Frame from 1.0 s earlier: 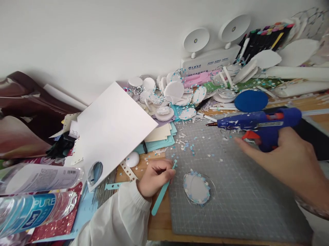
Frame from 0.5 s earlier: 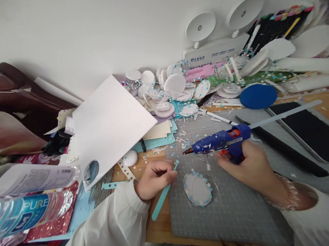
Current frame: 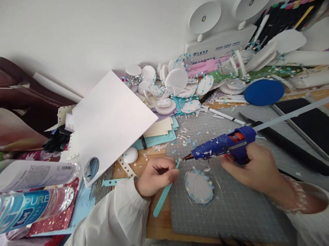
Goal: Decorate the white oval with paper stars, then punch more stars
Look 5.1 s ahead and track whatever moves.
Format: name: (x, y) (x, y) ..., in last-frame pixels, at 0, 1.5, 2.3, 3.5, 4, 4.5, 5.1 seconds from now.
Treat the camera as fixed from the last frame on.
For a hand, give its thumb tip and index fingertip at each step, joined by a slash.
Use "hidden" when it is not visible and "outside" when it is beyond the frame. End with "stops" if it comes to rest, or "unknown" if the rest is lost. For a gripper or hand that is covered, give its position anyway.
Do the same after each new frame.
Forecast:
blue hot glue gun: (229, 143) (232, 127) (232, 124) stops
teal tweezers: (166, 190) (170, 192) (174, 190) (241, 139) (228, 145) (221, 152) (218, 153)
white oval with wire and paper stars: (199, 187) (199, 187) (199, 187) (199, 187) (187, 185) (187, 181) (187, 181)
tiny blue paper star: (180, 160) (177, 160) (172, 155) (196, 142) (197, 161) (196, 171) (194, 172)
left hand: (183, 170)/(170, 186) (184, 171)/(176, 188) (176, 164)/(182, 178) (174, 158)/(176, 165) (178, 170)/(175, 174) (178, 175)/(171, 182) (178, 174)/(171, 182)
right hand: (222, 152)/(234, 160) (228, 134)/(236, 134) (220, 160)/(216, 163) (218, 142)/(218, 141) (214, 151)/(216, 149) (210, 159)/(212, 157) (207, 160)/(208, 160)

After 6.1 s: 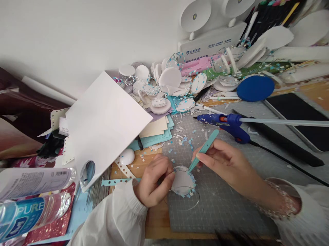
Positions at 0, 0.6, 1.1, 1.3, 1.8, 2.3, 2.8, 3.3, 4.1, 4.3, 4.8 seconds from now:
teal tweezers: (204, 150) (206, 149) (205, 151) (207, 152) (208, 148) (232, 144) (216, 150) (225, 149) (216, 166) stops
white oval with wire and paper stars: (183, 181) (183, 181) (182, 181) (182, 181) (184, 182) (185, 182) (187, 182) (187, 190) stops
tiny blue paper star: hidden hidden hidden hidden hidden hidden hidden (190, 145) (177, 163) (177, 163) hidden
left hand: (174, 174)/(167, 183) (175, 174)/(167, 182) (173, 173)/(167, 182) (173, 173)/(166, 181) (174, 174)/(167, 183) (174, 172)/(168, 182) (176, 170)/(174, 178) (177, 170)/(176, 182) (177, 166)/(179, 164) (177, 166)/(178, 164) (178, 166)/(174, 168)
right hand: (197, 155)/(198, 157) (198, 153)/(201, 156) (196, 156)/(200, 159) (198, 159)/(200, 161) (201, 151)/(202, 153) (212, 145)/(221, 145) (206, 150)/(209, 154) (209, 149)/(215, 152) (203, 168)/(211, 170) (203, 167)/(213, 172) (203, 168)/(209, 168)

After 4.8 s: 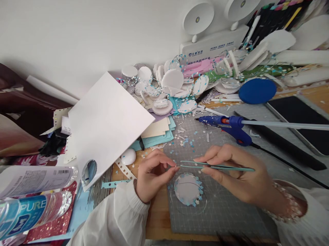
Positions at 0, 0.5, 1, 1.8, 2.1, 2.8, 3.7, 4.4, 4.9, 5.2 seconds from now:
teal tweezers: (218, 167) (212, 166) (207, 167) (217, 165) (214, 169) (214, 166) (232, 160) (209, 181) (186, 205) (171, 187)
white oval with wire and paper stars: (189, 189) (189, 189) (189, 189) (189, 189) (189, 189) (189, 189) (189, 193) (198, 186) stops
tiny blue paper star: hidden hidden hidden (175, 162) (177, 165) (179, 166) (197, 153) (195, 170) (179, 159) (173, 154)
left hand: (180, 167)/(176, 168) (161, 151)/(165, 164) (181, 177)/(182, 185) (172, 161)/(176, 161) (179, 168)/(180, 168) (179, 167)/(180, 169) (193, 227)/(196, 178) (197, 196)/(196, 175) (169, 170)/(175, 179) (178, 169)/(179, 185)
right hand: (205, 169)/(211, 169) (200, 168)/(206, 169) (197, 169)/(202, 170) (204, 166)/(211, 168) (202, 172)/(209, 174) (203, 167)/(212, 170) (216, 158)/(226, 163) (221, 195)/(216, 205) (202, 211)/(176, 196) (262, 166)/(263, 154)

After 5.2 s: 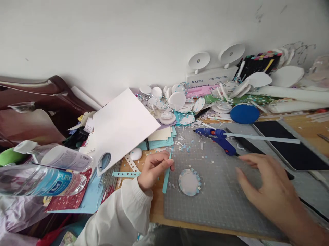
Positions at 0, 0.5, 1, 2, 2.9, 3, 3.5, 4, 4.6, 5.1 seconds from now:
blue hot glue gun: (216, 135) (216, 135) (219, 143) (214, 147) (220, 145) (223, 139) (222, 132) stops
teal tweezers: (168, 172) (169, 170) (169, 170) (169, 170) (170, 171) (170, 170) (169, 169) (183, 175) (219, 149) (207, 153)
tiny blue paper star: (171, 150) (178, 152) (180, 153) (180, 154) (180, 154) (180, 154) (173, 146) (175, 146) (193, 155) (189, 165)
left hand: (174, 159)/(173, 173) (178, 159)/(174, 172) (181, 159)/(176, 172) (181, 160)/(175, 174) (181, 161)/(177, 174) (182, 161)/(177, 174) (175, 154)/(178, 165) (180, 152)/(185, 163) (186, 165)/(187, 168) (184, 170)/(179, 175)
right hand: (239, 167)/(239, 158) (218, 144)/(219, 145) (212, 152)/(221, 159) (211, 156)/(222, 164) (214, 151)/(223, 156) (216, 144)/(224, 147) (222, 144)/(230, 135) (196, 177)/(185, 170) (210, 150)/(211, 150) (201, 154)/(202, 155)

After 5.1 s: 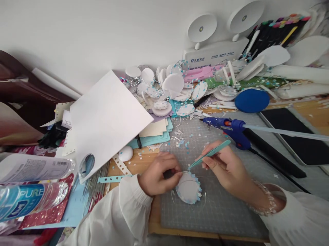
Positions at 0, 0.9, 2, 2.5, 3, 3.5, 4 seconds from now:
teal tweezers: (211, 154) (209, 153) (206, 157) (206, 154) (203, 157) (203, 157) (206, 157)
left hand: (183, 173)/(176, 179) (187, 181)/(179, 178) (182, 174)/(176, 179) (181, 174)/(176, 180) (181, 176)/(177, 182) stops
right hand: (204, 156)/(205, 157) (202, 156)/(203, 156) (200, 160)/(201, 161) (200, 156)/(202, 158) (197, 158)/(200, 159) (197, 159)/(200, 159) (200, 159)/(203, 160)

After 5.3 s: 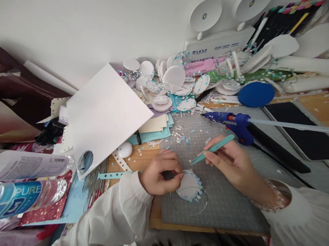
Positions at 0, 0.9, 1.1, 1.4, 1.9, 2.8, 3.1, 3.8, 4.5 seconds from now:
teal tweezers: (213, 149) (216, 156) (219, 157) (218, 160) (220, 153) (218, 154) (234, 147) (215, 193) (169, 183)
tiny white paper star: hidden (189, 158) (186, 160) (183, 162) (184, 160) (185, 162) (193, 148) (187, 146) (169, 148)
left hand: (183, 174)/(178, 180) (182, 163)/(181, 168) (183, 163)/(184, 158) (183, 164)/(185, 163) (182, 162)/(184, 162) (185, 163)/(184, 164) (190, 176)/(189, 171) (186, 168)/(187, 171) (174, 160)/(170, 170)
right hand: (205, 152)/(208, 151) (204, 157)/(202, 159) (207, 160)/(210, 160) (205, 165)/(209, 163) (213, 158)/(214, 154) (209, 156)/(211, 159) (221, 150)/(226, 150) (207, 201)/(193, 208) (236, 164)/(228, 166)

